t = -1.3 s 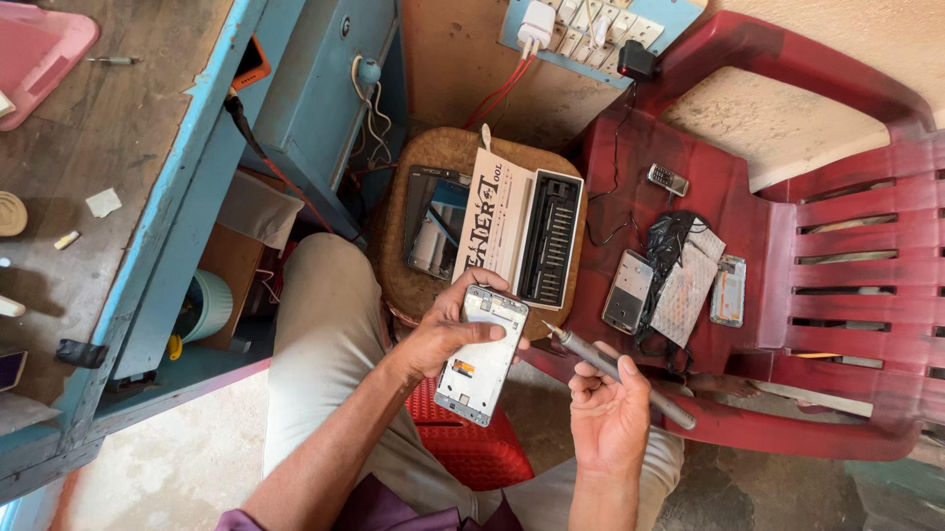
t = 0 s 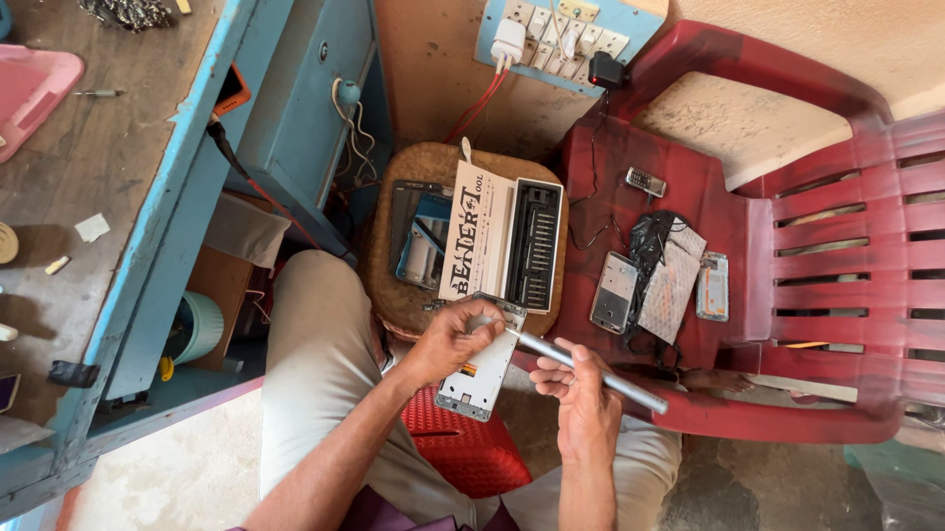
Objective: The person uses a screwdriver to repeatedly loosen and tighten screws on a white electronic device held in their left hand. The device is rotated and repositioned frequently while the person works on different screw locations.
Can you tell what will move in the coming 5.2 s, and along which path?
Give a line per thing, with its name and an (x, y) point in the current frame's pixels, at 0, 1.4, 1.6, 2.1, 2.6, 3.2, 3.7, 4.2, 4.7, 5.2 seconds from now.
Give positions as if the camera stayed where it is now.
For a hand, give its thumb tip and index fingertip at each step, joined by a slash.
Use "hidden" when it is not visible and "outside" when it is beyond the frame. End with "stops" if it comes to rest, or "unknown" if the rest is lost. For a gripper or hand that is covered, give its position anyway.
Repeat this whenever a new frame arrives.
silver pen-style screwdriver: (589, 370) (560, 280) (551, 280) (563, 277) (559, 274) (559, 268) (552, 321) (541, 347) (545, 338) (616, 350)
left hand: (498, 329)/(501, 330) (489, 314)/(497, 304) (489, 313)/(497, 303) (489, 314)/(497, 304) (489, 314)/(496, 304) (488, 314)/(497, 304) (498, 317)/(504, 307) (492, 307)/(497, 319) (498, 317)/(508, 318) (499, 313)/(506, 325)
right hand: (584, 351)/(562, 343) (551, 281)/(553, 274) (550, 285)/(550, 277) (552, 276)/(563, 278) (550, 277)/(555, 276) (548, 280)/(555, 276) (527, 309)/(526, 311) (511, 334)/(505, 326) (511, 321)/(511, 317) (647, 336)/(603, 325)

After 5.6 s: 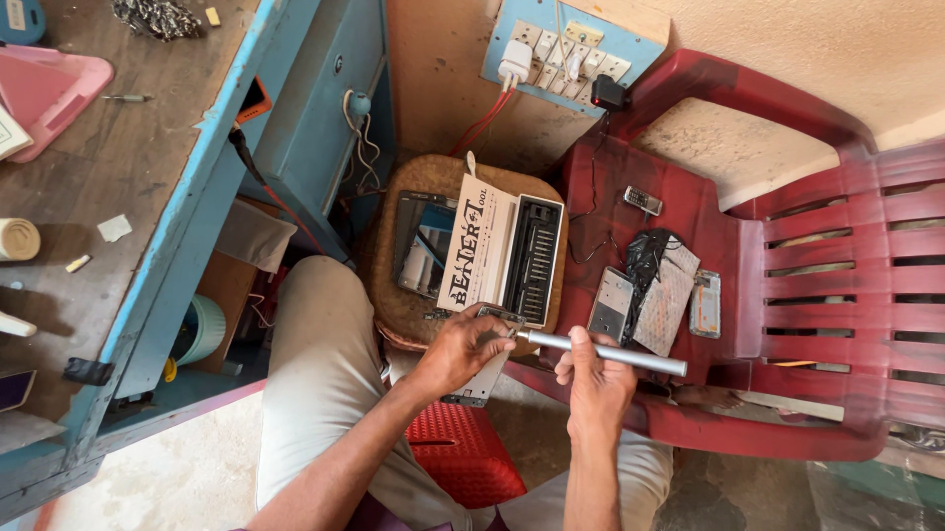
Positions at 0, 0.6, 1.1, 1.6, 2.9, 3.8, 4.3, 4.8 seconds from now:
white opened smartphone frame: (481, 361) (482, 354) (484, 356) (480, 352) (479, 347) (468, 346) stops
silver pen-style screwdriver: (602, 351) (593, 351) (593, 363) (588, 368) (561, 374) (545, 376) stops
left hand: (514, 347)/(504, 340) (511, 350)/(507, 344) (508, 343)/(514, 333) (499, 323)/(506, 293) (495, 322)/(478, 266) (482, 325)/(470, 270) stops
right hand: (578, 335)/(576, 339) (564, 334)/(563, 340) (569, 349)/(559, 341) (573, 349)/(563, 334) (542, 354)/(543, 334) (526, 351)/(522, 339) stops

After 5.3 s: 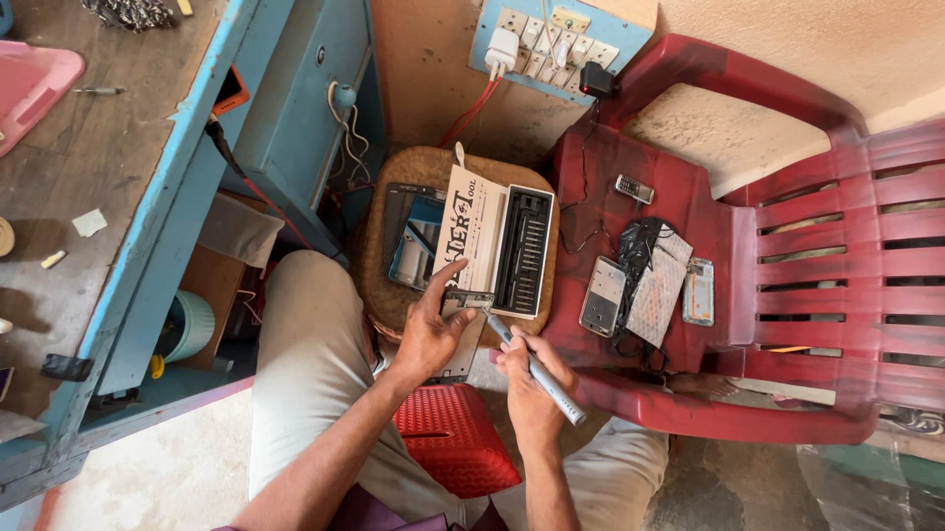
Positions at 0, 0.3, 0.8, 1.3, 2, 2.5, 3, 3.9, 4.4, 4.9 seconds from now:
silver pen-style screwdriver: (534, 369) (534, 369) (532, 372) (579, 374) (551, 384) (540, 381) (540, 379) (555, 379) (546, 381) (542, 380)
right hand: (517, 343)/(513, 330) (518, 342)/(514, 329) (515, 341)/(508, 327) (563, 346)/(560, 327) (527, 357)/(532, 334) (517, 352)/(524, 331) (515, 353)/(522, 331) (535, 352)/(540, 330) (524, 352)/(528, 329) (520, 351)/(524, 330)

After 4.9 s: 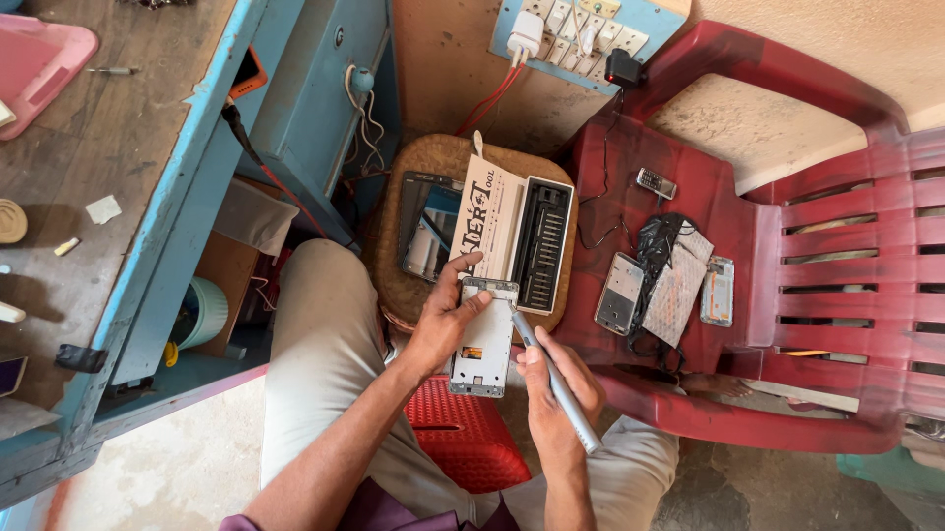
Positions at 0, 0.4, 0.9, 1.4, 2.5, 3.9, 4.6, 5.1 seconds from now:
white opened smartphone frame: (483, 338) (483, 338) (480, 335) (482, 335) (480, 332) (480, 340) (481, 380) (480, 381)
silver pen-style screwdriver: (555, 381) (553, 376) (549, 377) (549, 379) (548, 377) (635, 371) (607, 350) (610, 350)
left hand: (489, 296)/(480, 256) (489, 295)/(481, 255) (488, 297)/(479, 257) (487, 296)/(479, 257) (488, 299)/(482, 259) (491, 307)/(500, 276) (516, 333)/(525, 333) (515, 328)/(524, 329)
right hand: (534, 351)/(538, 329) (533, 348)/(537, 327) (525, 350)/(535, 326) (526, 350)/(535, 328) (524, 352)/(534, 328) (652, 360)/(624, 352) (589, 339)/(588, 335) (594, 340)/(589, 337)

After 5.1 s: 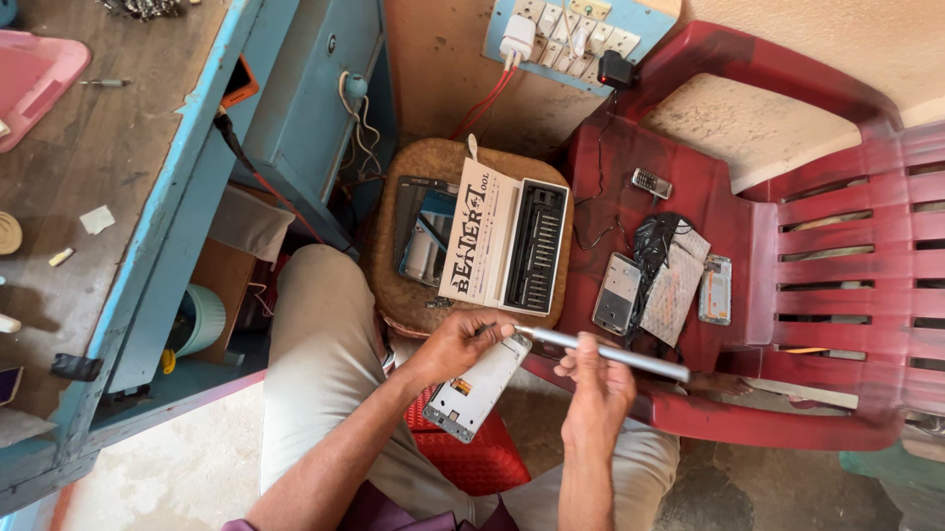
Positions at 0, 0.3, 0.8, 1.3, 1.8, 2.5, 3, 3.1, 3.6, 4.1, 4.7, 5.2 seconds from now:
white opened smartphone frame: (477, 383) (477, 381) (479, 384) (472, 360) stops
silver pen-style screwdriver: (605, 351) (632, 356) (587, 346) (570, 268) (557, 268) (542, 280) (599, 294) (595, 298) (590, 299) (576, 299) stops
left hand: (511, 330)/(520, 331) (510, 326)/(517, 327) (512, 334)/(520, 329) (492, 303)/(494, 298) stops
right hand: (590, 341)/(585, 338) (608, 345)/(597, 341) (562, 330)/(559, 324) (555, 276)/(559, 268) (552, 278)/(553, 266) (545, 290)/(547, 281) (582, 299)/(582, 288) (578, 304)/(577, 296) (571, 305)/(572, 300) (560, 307)/(562, 299) stops

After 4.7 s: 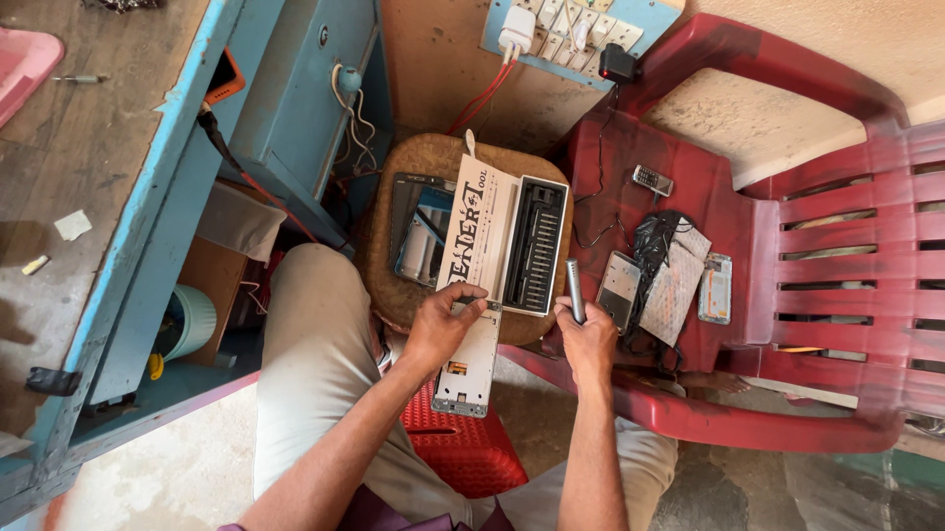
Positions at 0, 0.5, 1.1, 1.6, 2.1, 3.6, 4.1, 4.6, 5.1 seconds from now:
white opened smartphone frame: (468, 358) (469, 359) (470, 360) (469, 360) (468, 359) (471, 376) (469, 386) stops
silver pen-style screwdriver: (576, 298) (575, 299) (575, 299) (540, 290) (556, 274) (583, 300) (569, 274) (572, 273) (523, 307)
left hand: (484, 302)/(486, 297) (484, 303)/(487, 297) (484, 302)/(487, 298) (485, 302)/(487, 297) (485, 304)/(488, 299) (504, 329)/(507, 322) (506, 337)/(509, 335) (507, 343)/(512, 346) (501, 332)/(511, 333)
right hand: (560, 306)/(561, 300) (558, 306)/(560, 299) (558, 306)/(559, 299) (542, 298)/(546, 295) (541, 285)/(549, 282) (560, 280)/(546, 299) (537, 266)/(540, 294) (548, 264)/(542, 285) (506, 328)/(501, 319)

